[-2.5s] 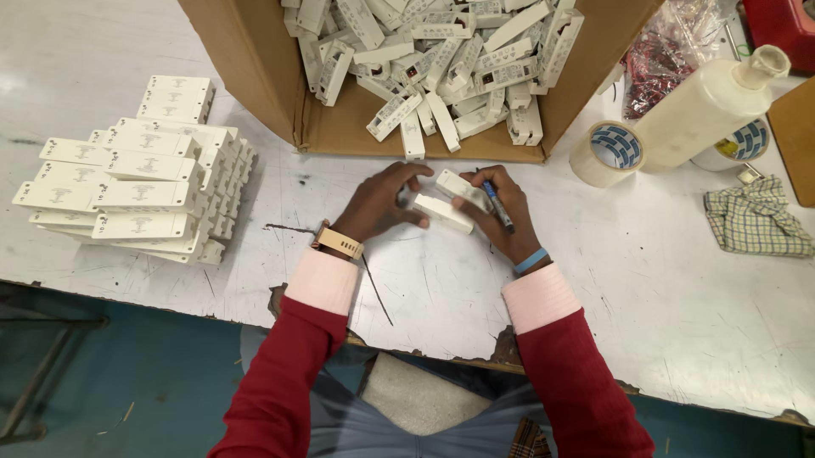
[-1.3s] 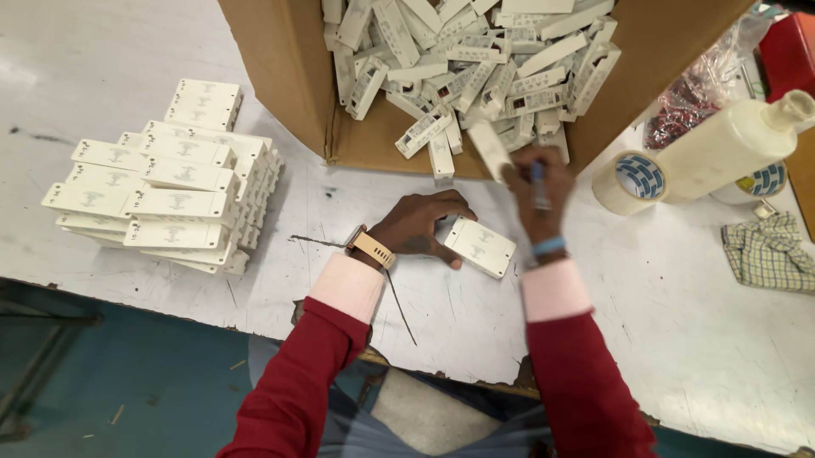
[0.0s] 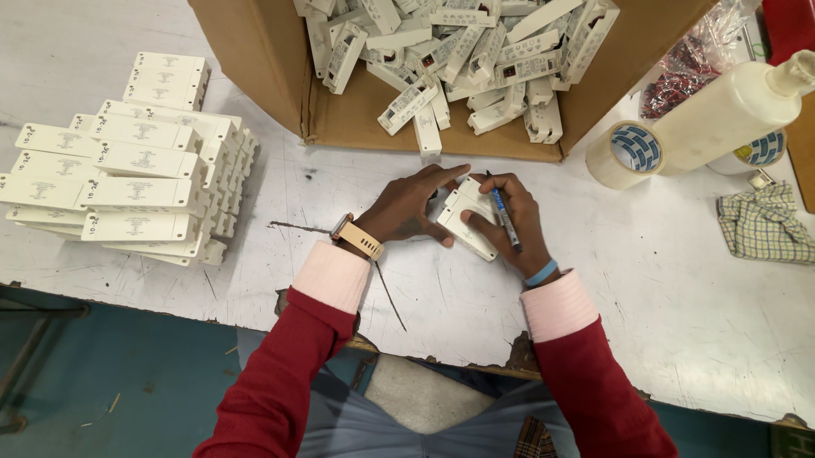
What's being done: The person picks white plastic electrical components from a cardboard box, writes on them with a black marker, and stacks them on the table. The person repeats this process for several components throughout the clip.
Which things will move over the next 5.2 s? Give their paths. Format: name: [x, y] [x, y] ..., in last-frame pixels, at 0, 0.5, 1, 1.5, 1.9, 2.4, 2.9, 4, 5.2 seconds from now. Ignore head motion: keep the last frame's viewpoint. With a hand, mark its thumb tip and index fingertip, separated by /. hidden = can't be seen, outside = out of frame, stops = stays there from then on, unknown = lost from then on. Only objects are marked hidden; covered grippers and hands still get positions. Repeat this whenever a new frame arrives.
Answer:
black marker: [503, 214] [499, 217] [507, 217] [520, 213] [521, 212] [537, 206] [513, 215] [505, 233] [502, 232]
left hand: [447, 251]/[466, 167] [441, 248]/[469, 167] [445, 252]/[469, 171] [447, 267]/[473, 174] [425, 211]/[438, 200] [420, 161]/[420, 188] [450, 265]/[467, 188] [441, 266]/[467, 193] [441, 267]/[466, 191]
right hand: [464, 216]/[484, 192] [460, 220]/[482, 193] [466, 221]/[486, 194] [474, 211]/[493, 188] [478, 208]/[496, 185] [499, 190]/[515, 181] [477, 199]/[489, 187] [467, 231]/[467, 233] [465, 228]/[470, 237]

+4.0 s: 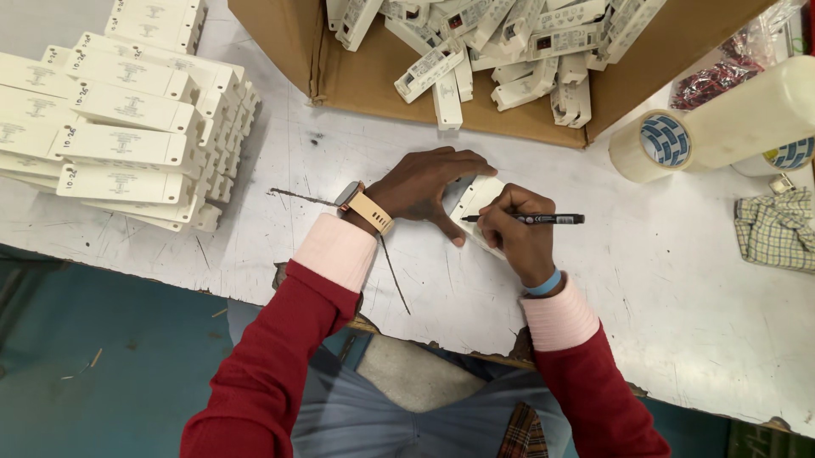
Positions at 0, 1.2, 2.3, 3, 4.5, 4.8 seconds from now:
black marker: [528, 219] [524, 216] [530, 214] [530, 214] [534, 200] [538, 200]
right hand: [486, 212]/[486, 215] [484, 209]/[489, 219] [491, 202]/[494, 215] [491, 204]/[494, 217] [498, 189]/[502, 204] [501, 188]/[505, 203]

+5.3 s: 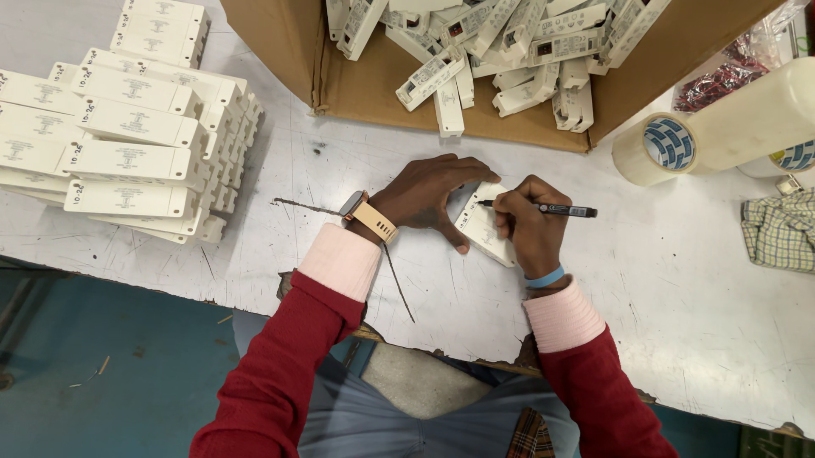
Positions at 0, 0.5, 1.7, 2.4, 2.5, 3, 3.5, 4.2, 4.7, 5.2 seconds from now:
black marker: [541, 209] [541, 207] [549, 196] [549, 195] [549, 195] [550, 194] [551, 195] [604, 212] [589, 194] [580, 192]
set of white plastic components: [486, 220] [487, 219] [491, 224] [491, 222] [491, 223] [491, 223] [490, 223] [492, 224] [77, 95] [27, 104]
left hand: [460, 253]/[496, 177] [459, 253]/[493, 177] [463, 256]/[495, 182] [462, 257]/[499, 172] [463, 257]/[495, 161] [461, 256]/[493, 165] [459, 256]/[492, 168] [467, 260]/[486, 186] [108, 172]/outside [10, 181]/outside
right hand: [506, 196]/[509, 209] [509, 195]/[510, 207] [514, 184]/[518, 198] [515, 182]/[518, 196] [515, 182]/[518, 195] [516, 179]/[518, 193] [517, 182]/[519, 194] [580, 165]/[577, 173] [583, 151]/[571, 153] [571, 150]/[554, 158]

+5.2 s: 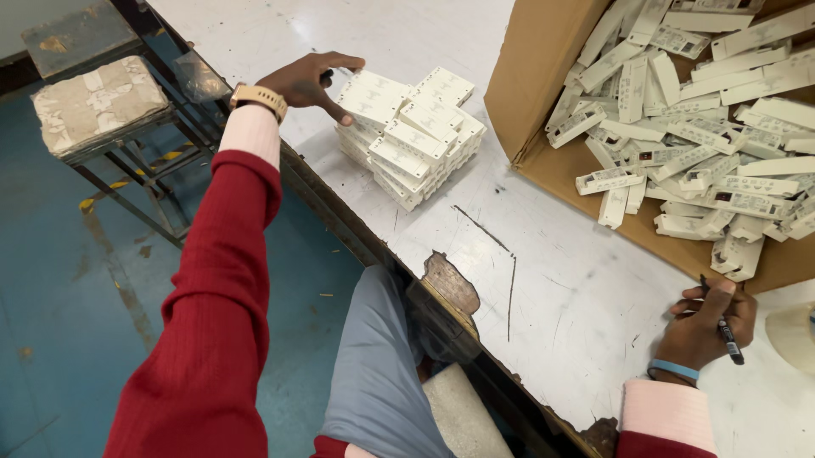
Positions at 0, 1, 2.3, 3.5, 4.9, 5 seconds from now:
black marker: [723, 326] [725, 325] [709, 315] outside [726, 353] [713, 345]
set of white plastic components: [373, 98] [426, 98] stops
set of white plastic components: hidden hidden [625, 287] [739, 314] [676, 305] [672, 301]
left hand: [348, 128]/[360, 62] [677, 221]/[634, 165] [629, 253]/[627, 233] [630, 250]/[631, 245] [591, 285]/[622, 252] [594, 300]/[626, 254]
right hand: [728, 285]/[706, 289] [726, 282]/[700, 284] [682, 286]/[711, 288] [781, 340]/[749, 282] [674, 337]/[710, 317] [667, 327]/[707, 316]

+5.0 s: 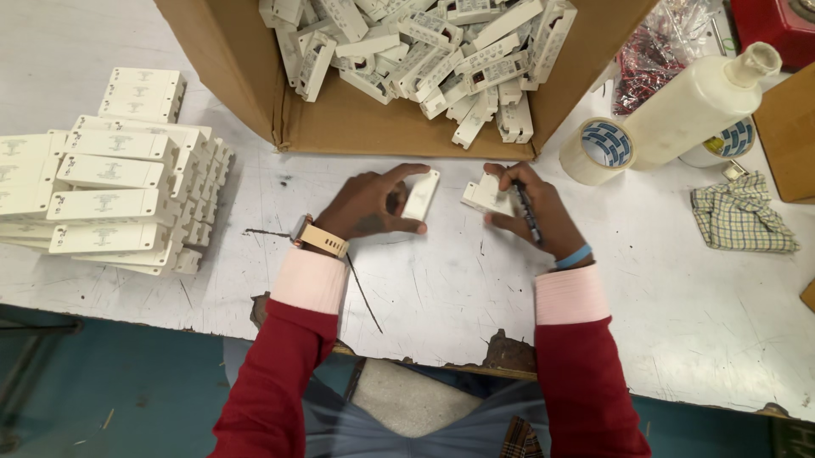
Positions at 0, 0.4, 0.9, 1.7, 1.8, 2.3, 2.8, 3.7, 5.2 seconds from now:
black marker: [526, 211] [484, 227] [523, 210] [522, 220] [518, 223] [478, 235] [478, 230] [475, 227] [476, 223]
set of white plastic components: [479, 195] [452, 206] [460, 217] [453, 220] [453, 221] [441, 228] stops
left hand: [421, 237]/[423, 174] [429, 227]/[427, 162] [430, 259]/[446, 160] [422, 256]/[447, 177] [421, 255]/[448, 179] [416, 260]/[447, 191] stops
right hand: [489, 218]/[509, 190] [439, 230]/[470, 201] [487, 184]/[493, 181] [505, 175]/[491, 181] [495, 174]/[487, 182] [436, 236]/[435, 230] [440, 232]/[439, 234] [438, 227]/[443, 235] [440, 221]/[446, 233]

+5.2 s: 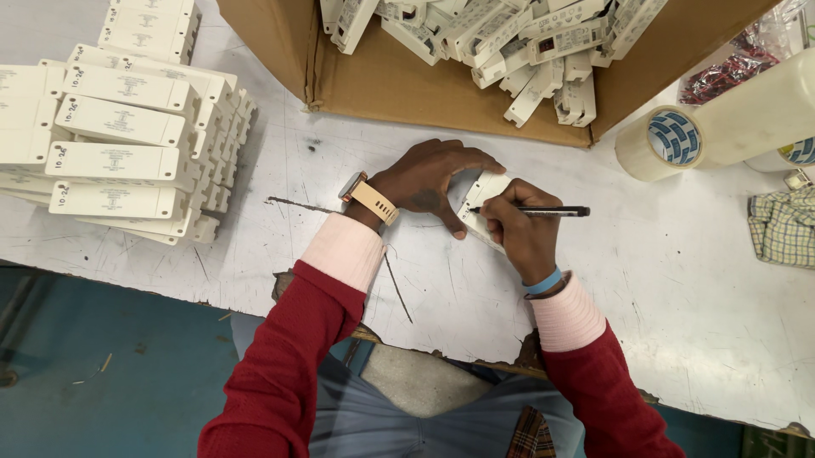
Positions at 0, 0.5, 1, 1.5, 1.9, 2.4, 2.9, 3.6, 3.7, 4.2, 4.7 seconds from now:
black marker: [534, 211] [547, 201] [541, 199] [543, 199] [545, 200] [546, 200] [548, 199] [547, 198] [554, 200] [566, 188] [558, 196]
set of white plastic components: [486, 209] [491, 216] [492, 215] [492, 215] [492, 216] [492, 218] [493, 217] [493, 217] [494, 217] [499, 219] [500, 223]
right hand: [491, 203]/[497, 217] [507, 192]/[509, 205] [499, 193]/[503, 206] [501, 192]/[507, 205] [503, 189]/[507, 204] [504, 188]/[508, 203] [506, 187]/[509, 202] [506, 189]/[509, 202] [512, 186]/[513, 198] [523, 176]/[523, 187] [519, 184]/[522, 197]

